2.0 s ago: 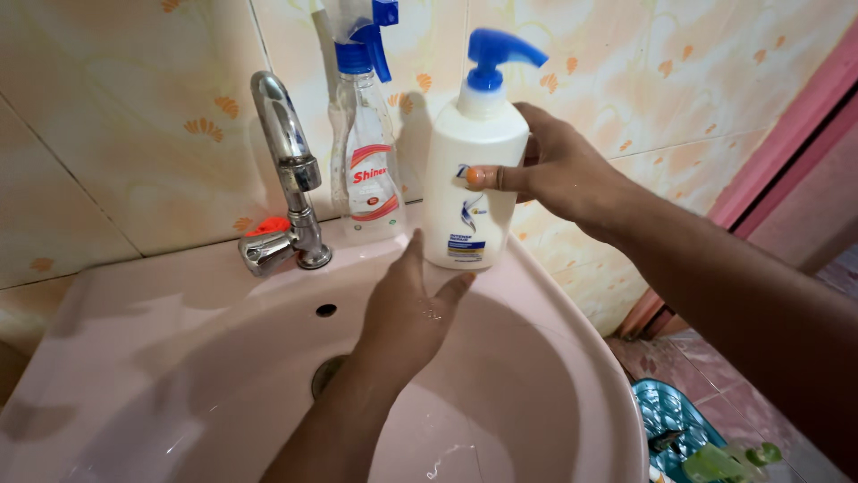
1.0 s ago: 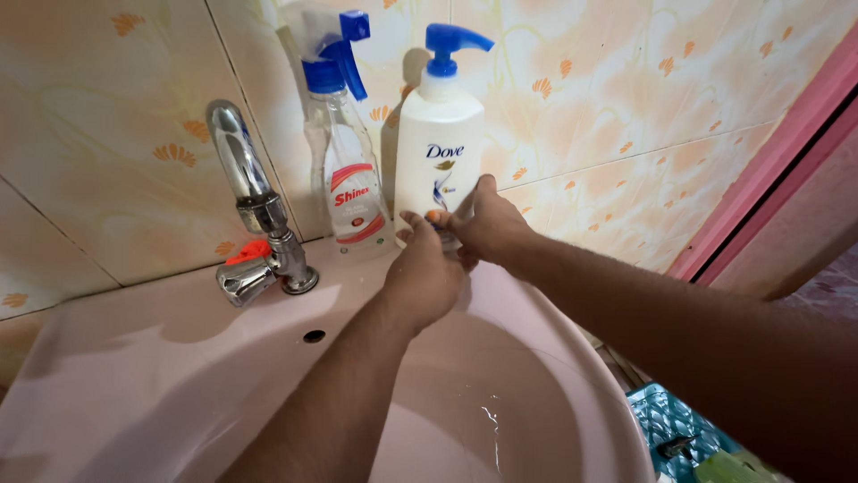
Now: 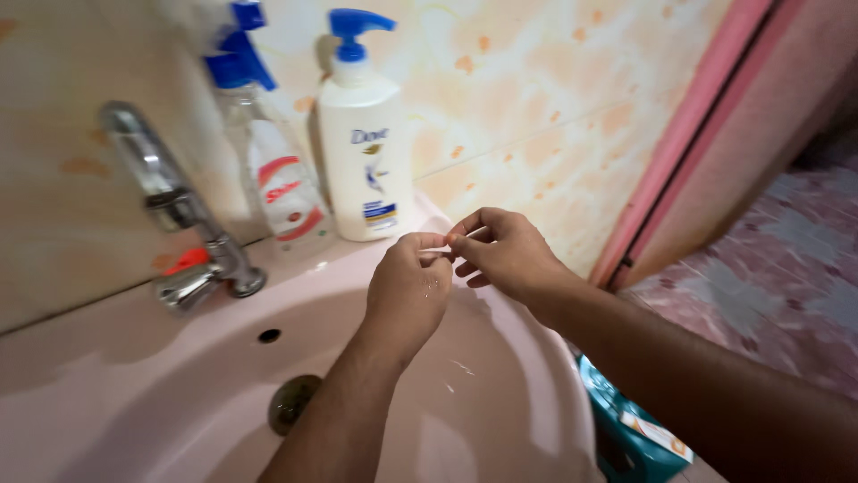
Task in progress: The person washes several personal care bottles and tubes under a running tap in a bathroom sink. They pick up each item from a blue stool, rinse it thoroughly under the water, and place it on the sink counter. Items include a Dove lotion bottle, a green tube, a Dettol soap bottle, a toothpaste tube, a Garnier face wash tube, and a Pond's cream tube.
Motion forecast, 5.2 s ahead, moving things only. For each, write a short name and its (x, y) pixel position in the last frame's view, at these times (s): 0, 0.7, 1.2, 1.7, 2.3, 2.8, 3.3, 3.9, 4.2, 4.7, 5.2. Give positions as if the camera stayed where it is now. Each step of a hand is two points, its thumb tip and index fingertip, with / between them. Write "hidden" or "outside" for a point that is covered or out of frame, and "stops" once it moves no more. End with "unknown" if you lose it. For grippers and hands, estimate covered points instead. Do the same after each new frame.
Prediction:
green tube: (680, 391) (680, 391) (680, 391) (680, 391) (659, 422) (711, 413) (749, 317) (454, 296) (335, 332) (279, 361) (290, 336)
chrome tap handle: (185, 287) (185, 287) (185, 287) (185, 287) (185, 287) (185, 287) (185, 287) (185, 287) (185, 287) (160, 299) (202, 290)
left hand: (440, 261)/(442, 245) (748, 334)/(720, 319) (812, 350)/(774, 327) (742, 382)/(714, 372) (679, 419)/(661, 417) (696, 412)/(675, 409) (828, 333)/(780, 309) (520, 386)/(475, 333) (388, 415)/(362, 366) (169, 289)/(148, 300) (171, 264)/(201, 309)
right hand: (452, 238)/(455, 244) (745, 321)/(737, 324) (805, 337)/(791, 342) (724, 409)/(720, 399) (685, 444)/(673, 430) (742, 421)/(726, 416) (823, 284)/(802, 276) (499, 212)/(475, 213) (328, 341)/(325, 286) (250, 349)/(258, 322) (263, 323)/(270, 298)

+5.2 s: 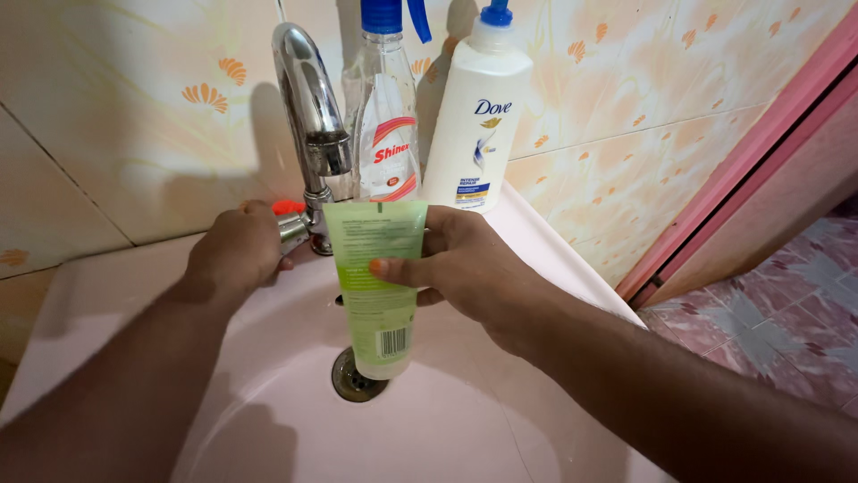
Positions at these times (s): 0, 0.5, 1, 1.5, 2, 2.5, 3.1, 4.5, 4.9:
green tube: (378, 284) (381, 297) (362, 304) (390, 312) (392, 298) (369, 312) (381, 287) (370, 256) (386, 224)
left hand: (255, 198)/(271, 247) (332, 220)/(287, 218) (280, 221)/(240, 224) (384, 224)/(351, 217) (340, 224)/(366, 219) (308, 229)/(331, 241) (331, 251)/(408, 278) (330, 250)/(388, 279) (415, 270)/(345, 230)
right hand: (376, 264)/(373, 244) (370, 268)/(368, 254) (358, 272)/(358, 256) (392, 267)/(384, 257) (390, 248)/(392, 245) (356, 224)/(355, 241) (391, 211)/(390, 230) (399, 188)/(378, 211) (440, 172)/(416, 186)

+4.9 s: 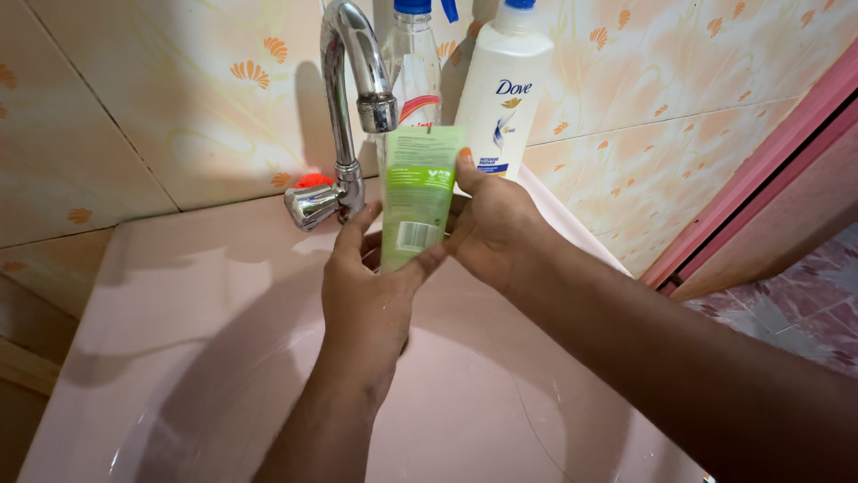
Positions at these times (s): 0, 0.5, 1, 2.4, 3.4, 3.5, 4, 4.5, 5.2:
green tube: (417, 197) (404, 198) (412, 226) (518, 164) (530, 163) stops
left hand: (442, 241)/(377, 205) (348, 209)/(375, 218) (418, 214)/(407, 210) (416, 273)/(418, 299) (454, 278)/(448, 304) (452, 281)/(449, 304) (372, 222)/(370, 226) (358, 189)/(396, 194) (416, 237)/(416, 253)
right hand: (467, 154)/(443, 168) (415, 168)/(397, 162) (395, 154)/(402, 168) (522, 153)/(535, 128) (522, 206)/(533, 181) (525, 208)/(536, 183) (388, 236)/(396, 239) (390, 233)/(368, 208) (437, 263)/(433, 258)

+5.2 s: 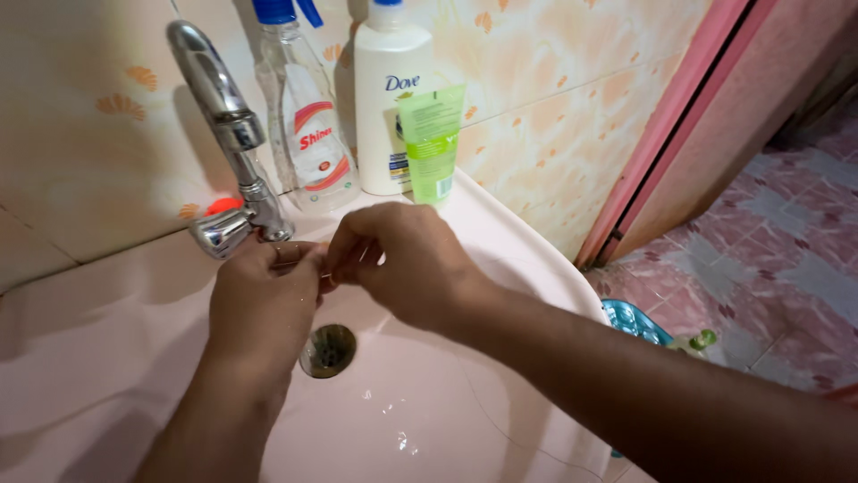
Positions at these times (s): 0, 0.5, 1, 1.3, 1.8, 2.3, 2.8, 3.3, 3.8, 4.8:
Dettol soap pump bottle: (694, 345) (694, 345) (694, 345) (694, 345) (694, 345) (694, 345) (690, 353) (764, 346) outside (376, 345)
left hand: (322, 244)/(328, 260) (525, 175)/(524, 197) (731, 189)/(721, 207) (768, 224)/(761, 234) (751, 294)/(746, 302) (692, 333)/(672, 340) (681, 334)/(662, 343) (740, 320)/(715, 317) (849, 258)/(794, 206) (413, 338)/(373, 315)
right hand: (342, 266)/(337, 262) (540, 203)/(540, 203) (744, 215)/(742, 211) (780, 241)/(777, 237) (773, 335)/(766, 331) (698, 361)/(707, 332) (697, 367)/(702, 350) (758, 337)/(772, 330) outside (335, 232)/(318, 238)

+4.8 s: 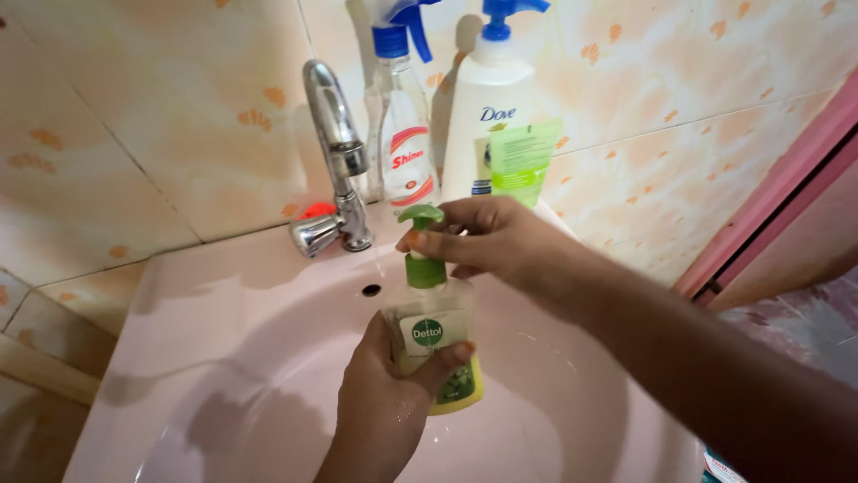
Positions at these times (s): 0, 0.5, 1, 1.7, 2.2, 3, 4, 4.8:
Dettol soap pump bottle: (434, 338) (389, 341) (391, 329) (394, 335) (387, 332) (378, 286) (386, 302) (402, 291)
chrome tap handle: (315, 233) (315, 233) (315, 227) (298, 242) stops
left hand: (465, 340)/(435, 314) (385, 310)/(373, 326) (314, 211)/(298, 227) (348, 225)/(355, 248) (348, 226)/(384, 234) (337, 251)/(347, 249) (358, 242)/(357, 274) (412, 321)/(411, 321)
right hand: (418, 242)/(403, 244) (367, 286)/(378, 268) (378, 282)/(389, 270) (382, 306)/(386, 277) (383, 286)/(386, 275) (400, 232)/(381, 231) (388, 242)/(371, 248) (436, 216)/(421, 218)

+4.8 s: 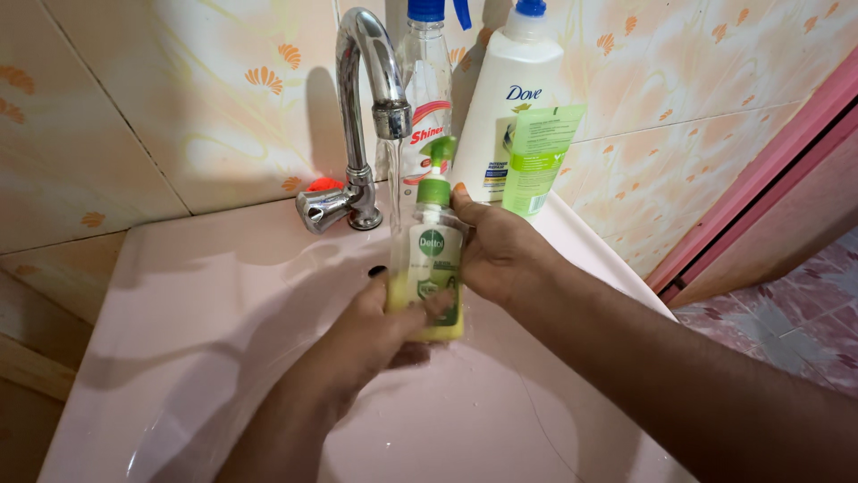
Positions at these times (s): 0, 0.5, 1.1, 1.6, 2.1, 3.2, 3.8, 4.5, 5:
Dettol soap pump bottle: (429, 263) (426, 255) (412, 302) (323, 308) (147, 228) (158, 224) (249, 234) (178, 225) (164, 220)
left hand: (448, 291)/(436, 294) (429, 315)/(430, 278) (412, 313)/(388, 272) (351, 314)/(296, 274) (178, 234)/(104, 213) (190, 282)/(144, 271) (239, 257)/(197, 229) (217, 242)/(154, 247) (221, 266)/(157, 267)
right hand: (463, 190)/(445, 191) (381, 274)/(448, 235) (405, 303)/(420, 283) (399, 234)/(391, 229) (375, 228)/(376, 243) (387, 217)/(383, 229) (390, 229)/(380, 234) (392, 245)/(381, 252) (392, 236)/(381, 241)

